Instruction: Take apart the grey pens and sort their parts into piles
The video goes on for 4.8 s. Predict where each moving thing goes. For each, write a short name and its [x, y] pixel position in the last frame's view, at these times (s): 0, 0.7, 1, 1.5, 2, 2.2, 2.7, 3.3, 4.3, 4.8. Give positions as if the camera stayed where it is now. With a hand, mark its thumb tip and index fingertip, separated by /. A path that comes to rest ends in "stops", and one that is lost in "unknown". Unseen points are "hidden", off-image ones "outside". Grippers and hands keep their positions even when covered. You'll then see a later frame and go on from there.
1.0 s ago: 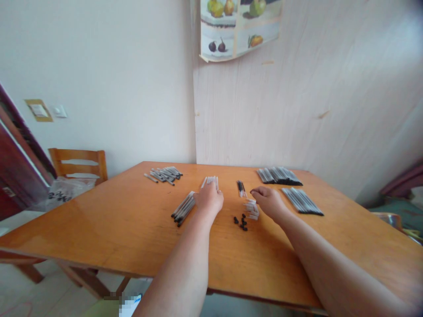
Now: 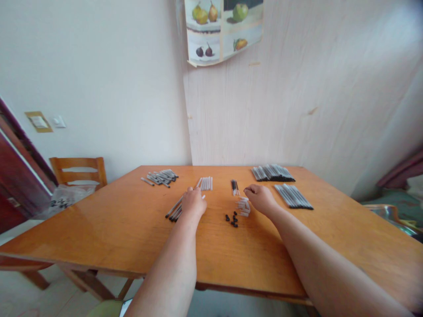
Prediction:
grey pen with translucent barrel: [202, 198] [206, 199] [222, 193] [227, 195] [229, 195] [229, 194] [231, 194] [232, 193] [219, 198] [215, 197]
clear pen cap: hidden [208, 197] [227, 190] [233, 192] [234, 191] [235, 189] [236, 189] [238, 188] [253, 193] [252, 199]
left hand: [201, 199]/[200, 195] [205, 199]/[202, 200] [223, 196]/[223, 196] [234, 196]/[233, 202] [235, 196]/[236, 201] [235, 196]/[235, 201] [236, 194]/[235, 196] [240, 191]/[238, 195] [224, 187]/[224, 191] [217, 188]/[219, 187]
right hand: [247, 192]/[246, 197] [249, 189]/[248, 194] [238, 187]/[237, 194] [234, 189]/[235, 195] [234, 187]/[235, 195] [234, 187]/[235, 195] [237, 184]/[237, 193] [239, 182]/[240, 192] [253, 195]/[255, 199] [253, 200]/[255, 204]

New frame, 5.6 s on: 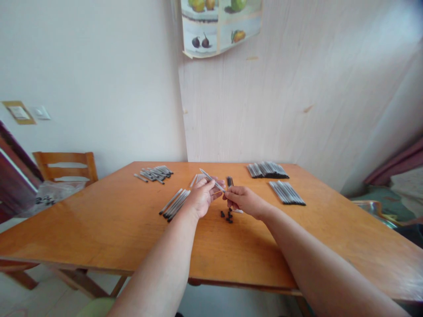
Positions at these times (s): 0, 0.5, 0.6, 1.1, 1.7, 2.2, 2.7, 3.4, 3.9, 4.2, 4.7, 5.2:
grey pen with translucent barrel: [212, 180] [211, 180] [211, 180] [210, 180] [209, 182] [209, 183] [209, 183] [207, 184] [204, 185] [204, 184] [206, 186] [190, 180]
black pen tip: [225, 192] [224, 191] [224, 191] [224, 191] [223, 192] [223, 192] [224, 193] [225, 195] [224, 206] [224, 210] hidden hidden
left hand: [216, 181]/[215, 181] [216, 179]/[214, 182] [216, 179]/[213, 181] [215, 179]/[213, 181] [216, 178]/[214, 181] [215, 179]/[213, 182] [215, 180]/[213, 183] [212, 178]/[211, 182] [209, 178]/[209, 183] [209, 178]/[209, 183] [213, 180]/[211, 185] [197, 174]/[198, 180]
right hand: [225, 195]/[226, 201] [225, 195]/[228, 201] [225, 195]/[228, 199] [225, 193]/[227, 197] [224, 194]/[227, 196] [224, 194]/[227, 197] [224, 194]/[226, 198] [226, 198]/[228, 198] [228, 208]/[226, 209] [228, 209]/[228, 212] [224, 196]/[224, 197] [232, 196]/[233, 199]

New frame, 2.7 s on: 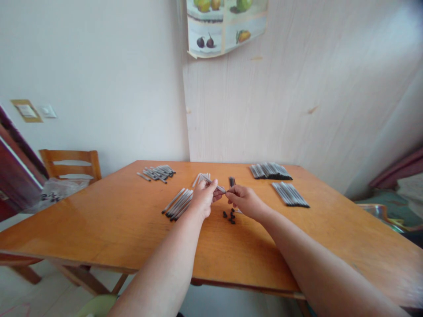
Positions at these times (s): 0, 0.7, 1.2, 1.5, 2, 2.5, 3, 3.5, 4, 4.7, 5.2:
grey pen with translucent barrel: [212, 183] [210, 184] [207, 185] [207, 184] [209, 186] [192, 180] [191, 178] [192, 177] [197, 176] [203, 177] [194, 166]
black pen tip: [227, 193] [228, 195] [227, 206] [226, 211] hidden hidden hidden hidden hidden hidden hidden
thin black ink refill: hidden hidden hidden hidden [223, 194] [218, 189] [236, 179] [237, 183] stops
left hand: [218, 180]/[216, 183] [215, 178]/[214, 182] [212, 178]/[212, 183] [212, 178]/[211, 183] [216, 180]/[214, 185] [200, 174]/[200, 179] [197, 173]/[198, 180] [199, 175]/[201, 182] [205, 176]/[206, 181] [204, 181]/[206, 182] [197, 168]/[194, 167]
right hand: [227, 194]/[229, 199] [229, 198]/[230, 199] [230, 209]/[229, 209] [231, 209]/[231, 212] [226, 196]/[227, 198] [235, 196]/[236, 200] [247, 189]/[248, 193] [243, 187]/[246, 190] [238, 190]/[241, 193] [253, 192]/[254, 196] [252, 192]/[253, 197]

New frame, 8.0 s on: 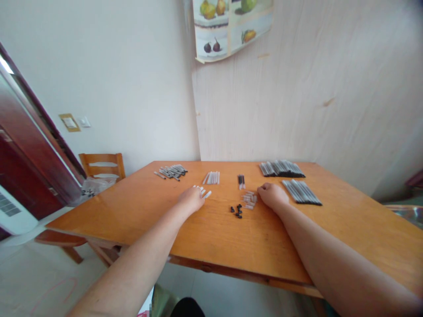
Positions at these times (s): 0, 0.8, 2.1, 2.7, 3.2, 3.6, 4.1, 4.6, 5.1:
grey pen with translucent barrel: [206, 195] [242, 185] [236, 191] [222, 188] [223, 188] [228, 184] [229, 180] stops
clear pen cap: [209, 194] [248, 180] [271, 170] [259, 193] [259, 194] hidden hidden hidden hidden
black pen tip: hidden hidden hidden [219, 200] [225, 200] [235, 195] [239, 191] stops
left hand: [203, 200]/[201, 201] [241, 189]/[239, 189] [241, 187]/[245, 195] [225, 181]/[228, 182] [224, 182]/[227, 181] [228, 179]/[227, 178] [233, 181]/[232, 180] stops
right hand: [260, 190]/[261, 194] [255, 174]/[250, 184] [273, 166]/[272, 174] [262, 191]/[262, 193] [263, 192]/[264, 196] [239, 195]/[243, 202] [239, 192]/[242, 198] [240, 189]/[241, 195] [238, 193]/[242, 194]

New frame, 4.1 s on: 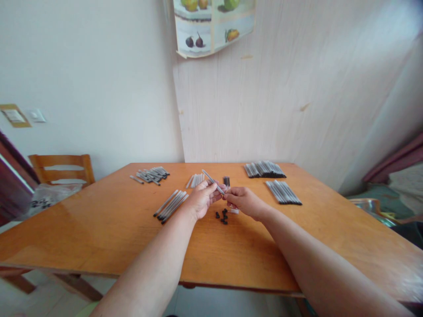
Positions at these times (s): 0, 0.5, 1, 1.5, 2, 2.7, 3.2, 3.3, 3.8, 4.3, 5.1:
grey pen with translucent barrel: [214, 183] [212, 183] [212, 183] [212, 183] [212, 183] [207, 186] [204, 187] [204, 187] [205, 188] [207, 188] [203, 180]
black pen tip: [225, 195] [224, 195] [224, 194] [225, 194] [224, 194] [224, 198] [220, 211] [220, 212] hidden hidden hidden
thin black ink refill: hidden hidden hidden hidden hidden hidden hidden hidden hidden [222, 193] [234, 181]
left hand: [217, 185]/[217, 184] [217, 183]/[214, 185] [218, 184]/[215, 186] [218, 184]/[215, 186] [219, 184]/[215, 187] [213, 183]/[211, 186] [208, 182]/[208, 185] [209, 182]/[208, 186] [209, 182]/[209, 186] [212, 183]/[211, 186] [210, 184]/[208, 185]
right hand: [224, 197]/[227, 203] [225, 193]/[226, 200] [224, 198]/[228, 198] [224, 196]/[226, 200] [224, 198]/[228, 198] [226, 201]/[228, 203] [224, 213]/[223, 212] [224, 214]/[222, 213] [228, 202]/[227, 204] [228, 199]/[229, 202] [244, 191]/[246, 195]

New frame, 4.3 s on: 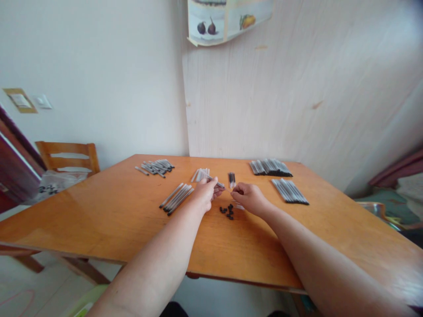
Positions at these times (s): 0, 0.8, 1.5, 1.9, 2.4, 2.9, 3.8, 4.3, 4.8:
grey pen with translucent barrel: [213, 182] [208, 174] [209, 174] [209, 174] [212, 174] [213, 173] hidden hidden hidden
thin black ink refill: [227, 188] [240, 177] [234, 178] stops
left hand: [218, 178]/[217, 181] [216, 179]/[213, 179] [216, 179]/[213, 182] [216, 179]/[214, 182] [216, 182]/[216, 183] [215, 183]/[213, 179] [203, 174]/[201, 173] [204, 177]/[203, 176] [202, 172]/[200, 173]
right hand: [234, 195]/[235, 198] [249, 188]/[251, 192] [237, 181]/[242, 184] [238, 184]/[242, 186] [250, 186]/[251, 191] [256, 186]/[256, 191] stops

